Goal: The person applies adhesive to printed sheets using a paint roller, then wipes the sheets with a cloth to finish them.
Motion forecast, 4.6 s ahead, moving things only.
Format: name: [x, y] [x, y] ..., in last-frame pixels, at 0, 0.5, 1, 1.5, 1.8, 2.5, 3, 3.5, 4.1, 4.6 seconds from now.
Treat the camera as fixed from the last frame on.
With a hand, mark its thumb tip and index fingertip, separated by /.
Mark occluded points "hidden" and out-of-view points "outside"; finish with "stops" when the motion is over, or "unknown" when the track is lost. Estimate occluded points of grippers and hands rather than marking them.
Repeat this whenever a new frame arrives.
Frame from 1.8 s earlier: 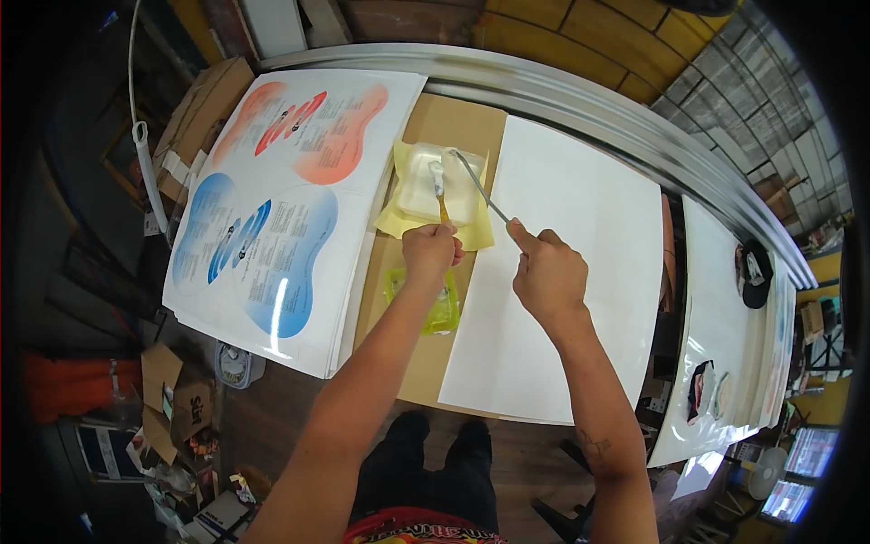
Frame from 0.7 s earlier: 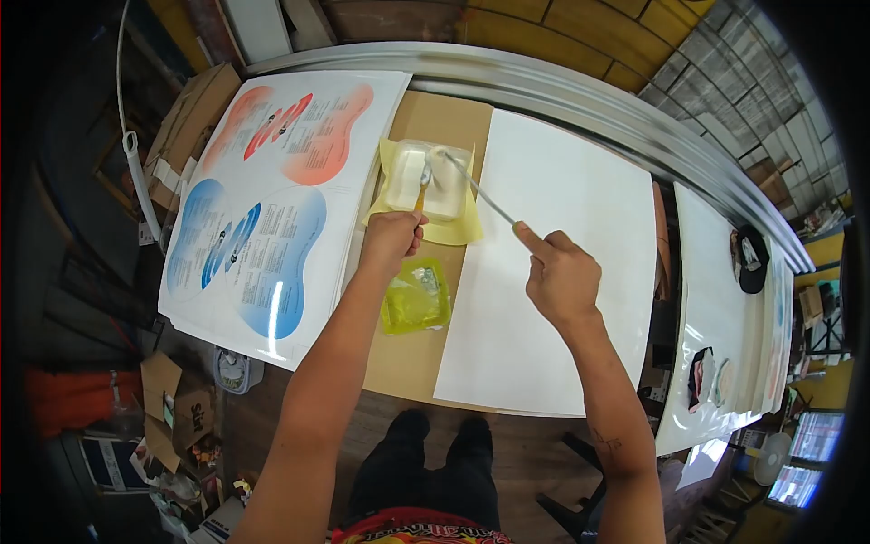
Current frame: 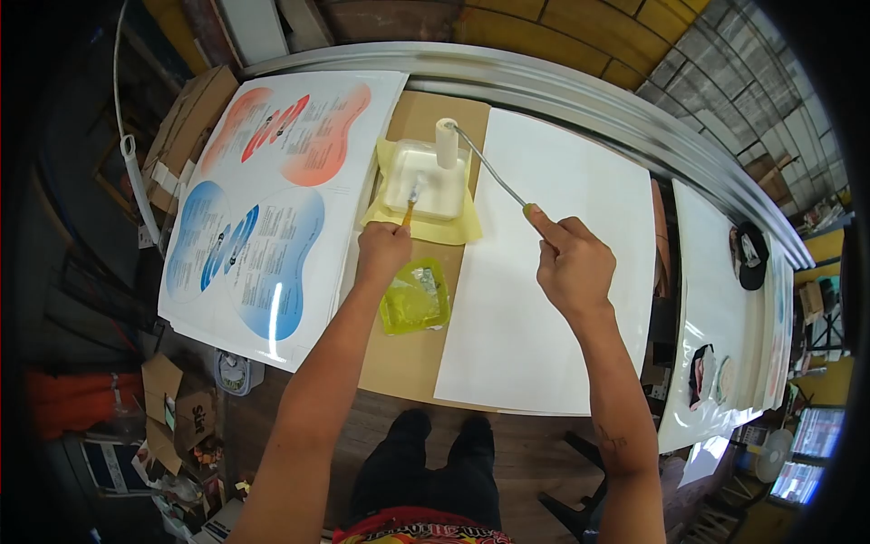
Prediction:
paint roller: [492, 173] [487, 197] [488, 221] [643, 354] [654, 313] [663, 213] [636, 425] [628, 464] [658, 287] [634, 383]
left hand: [406, 226]/[405, 245] [407, 217]/[400, 240] [390, 228]/[365, 213] [532, 320]/[531, 282] [545, 301]/[549, 258] [546, 302]/[540, 258] [545, 301]/[550, 258] [535, 305]/[539, 262] [533, 331]/[532, 289] unknown
right hand: [552, 243]/[533, 214] [531, 275]/[520, 243] [496, 279]/[498, 261] [631, 408]/[642, 391] [654, 360]/[660, 345] [673, 252]/[672, 246] [638, 475]/[645, 458] [624, 515]/[633, 498] [661, 325]/[659, 320] [628, 441]/[639, 420]

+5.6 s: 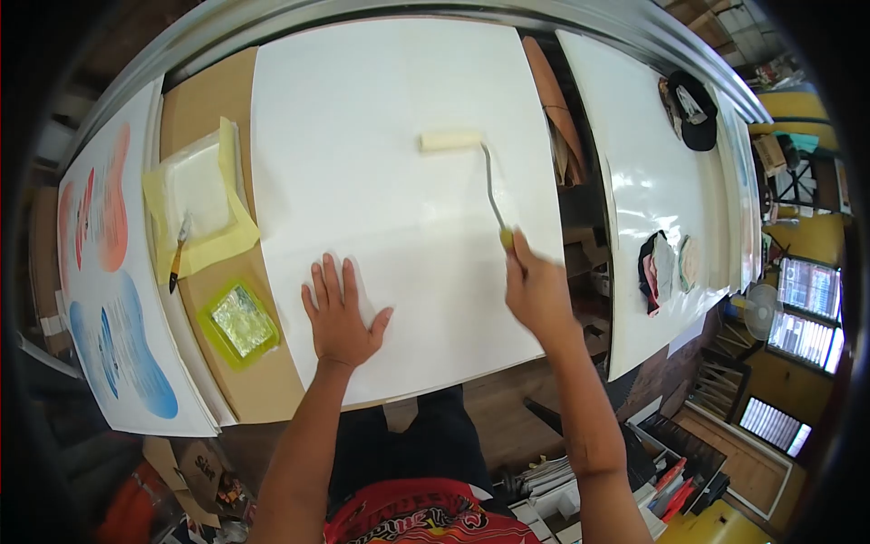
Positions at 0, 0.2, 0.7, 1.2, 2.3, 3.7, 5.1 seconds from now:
paint roller: [489, 186] [500, 258] [444, 38] [475, 121] [483, 30] [533, 42] [533, 382]
right hand: [515, 273]/[518, 243] [522, 331]/[526, 302] [466, 80]/[470, 74] [497, 178]/[504, 156] [502, 63]/[506, 67] [553, 77]/[553, 82] [542, 439]/[551, 414]

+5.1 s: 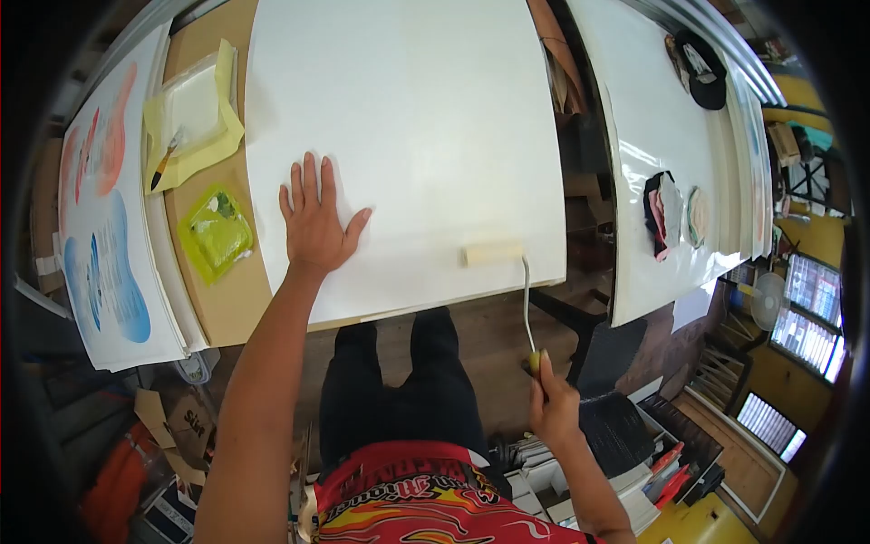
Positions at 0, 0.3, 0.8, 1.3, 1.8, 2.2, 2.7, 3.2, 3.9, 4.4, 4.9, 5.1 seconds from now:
paint roller: [526, 306] [505, 336] [496, 321] [508, 300] [535, 305] [532, 315] [530, 340] [497, 343] [569, 340] [586, 138] [231, 118] [203, 198]
right hand: [535, 377]/[545, 345] [521, 415]/[529, 384] [511, 399]/[520, 364] [517, 382]/[526, 351] [536, 381]/[550, 352] [531, 388]/[545, 362] [525, 412]/[541, 389] [507, 416]/[516, 391] [570, 406]/[583, 382] [587, 213]/[596, 188] [331, 207]/[312, 160] [282, 275]/[261, 233]

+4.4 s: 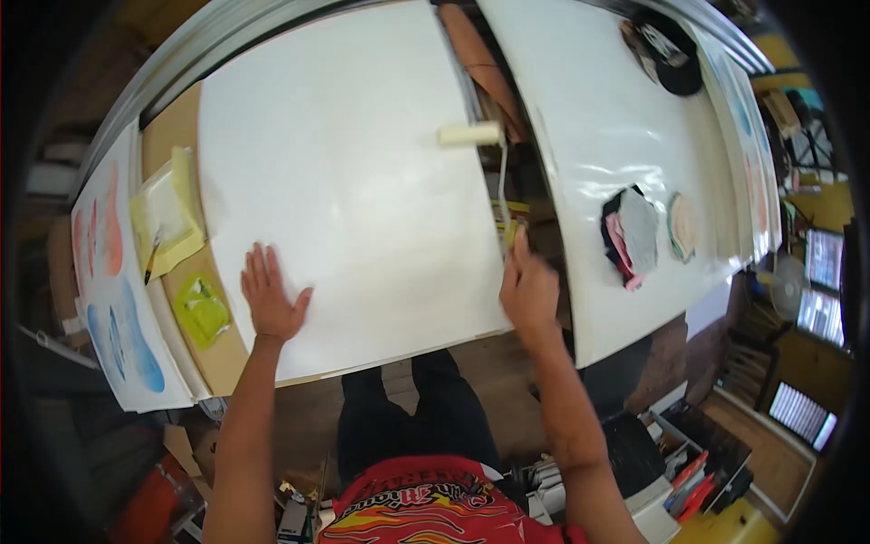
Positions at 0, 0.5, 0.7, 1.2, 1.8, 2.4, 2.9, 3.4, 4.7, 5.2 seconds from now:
paint roller: [502, 181] [172, 253] [173, 306] [152, 264] [129, 255] [135, 269] [139, 265] [145, 271] [154, 247] [148, 242]
small yellow-handled paintbrush: [152, 256] [152, 256] [152, 256] [152, 256] [152, 256] [152, 256] [153, 256] [137, 255] [141, 243] [135, 244]
left hand: [307, 287]/[268, 246] [303, 291]/[263, 254] [288, 313]/[264, 281] [206, 339]/[219, 340] [210, 364]/[222, 362] [190, 352]/[200, 348] [155, 257]/[163, 265] [141, 261]/[145, 266] [137, 255]/[145, 244] [132, 256]/[138, 245]
right hand: [511, 265]/[519, 235] [241, 317]/[221, 286] [226, 362]/[208, 334] [176, 303]/[172, 277] [140, 276]/[150, 263] [152, 297]/[159, 281] [154, 292]/[161, 269] [165, 305]/[168, 282] [191, 299]/[178, 270] [197, 288]/[174, 263]

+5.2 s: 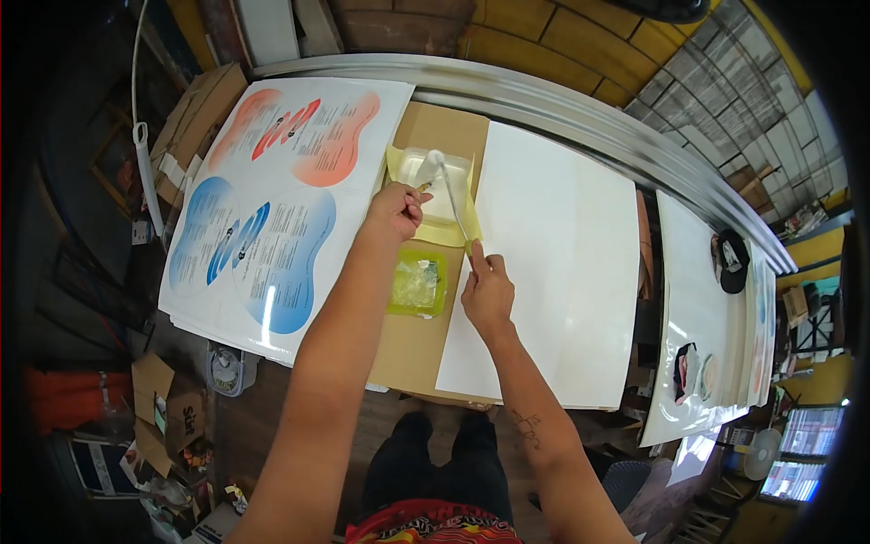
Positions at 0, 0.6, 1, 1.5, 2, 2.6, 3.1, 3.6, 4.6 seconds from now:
paint roller: [453, 204] [474, 197] [460, 201] [481, 189] [477, 212] [449, 211] [472, 211] [446, 311] [464, 314]
small yellow-handled paintbrush: [421, 189] [424, 202] [432, 190] [424, 206] [406, 196] [423, 201] [408, 202] [392, 206] [394, 206]
printed sheet with white back: [546, 261] [546, 261] [546, 261] [546, 261] [546, 261] [546, 261] [546, 261] [546, 261] [563, 284]
left hand: [417, 195]/[424, 193] [418, 214]/[421, 230] [433, 209]/[431, 221] [426, 225]/[421, 237] [409, 209]/[418, 216] [420, 208]/[429, 219] [411, 210]/[410, 227] [379, 223]/[363, 211] [501, 377]/[484, 345]
right hand: [477, 275]/[476, 242] [484, 275]/[490, 239] [478, 269]/[480, 233] [489, 254]/[499, 224] [476, 271]/[488, 249] [453, 257]/[446, 246] [470, 278]/[482, 253] [453, 380]/[462, 352] [618, 387]/[625, 391]

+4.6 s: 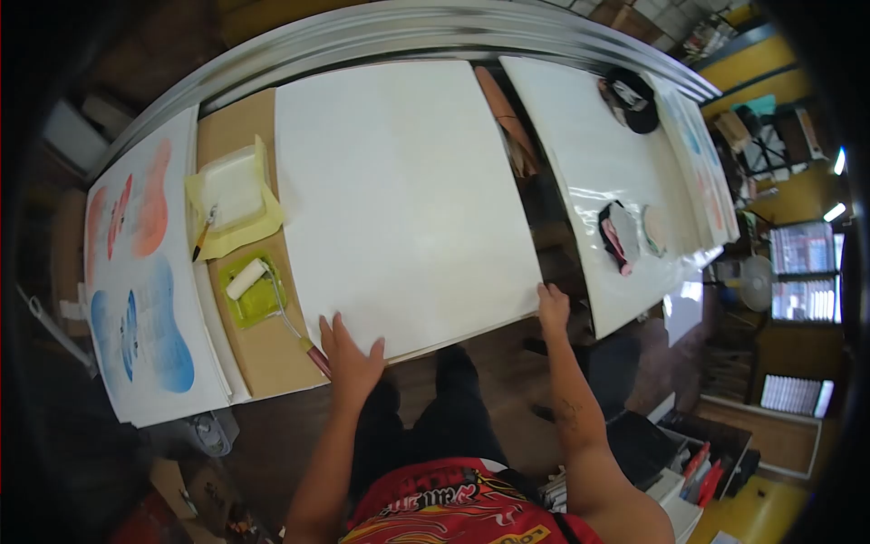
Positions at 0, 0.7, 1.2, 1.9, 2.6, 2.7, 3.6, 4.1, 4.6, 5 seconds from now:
printed sheet with white back: [405, 207] [445, 185] [465, 178] [495, 186] [600, 217] [614, 221] [611, 220] [590, 211] [586, 206] [599, 217]
bundle of grey, pink and dark cloths: [618, 235] [618, 235] [618, 235] [618, 235] [622, 233] [615, 231] [657, 225] [579, 169] [612, 119] [625, 207]
left hand: [370, 340]/[333, 317] [305, 300]/[296, 306] [470, 282]/[461, 270] [461, 263]/[427, 248] [602, 193]/[590, 197] [617, 203]/[600, 202] [648, 270]/[631, 253] [634, 264]/[610, 240] [639, 250]/[616, 226] [633, 272]/[618, 243]
right hand: [536, 284]/[551, 285] [536, 281]/[539, 275] [546, 271]/[547, 265] [541, 269]/[543, 261] [614, 255]/[638, 235] [612, 256]/[630, 232] [674, 241]/[676, 223] [602, 188]/[597, 170] [624, 113]/[621, 108] [647, 217]/[650, 202]

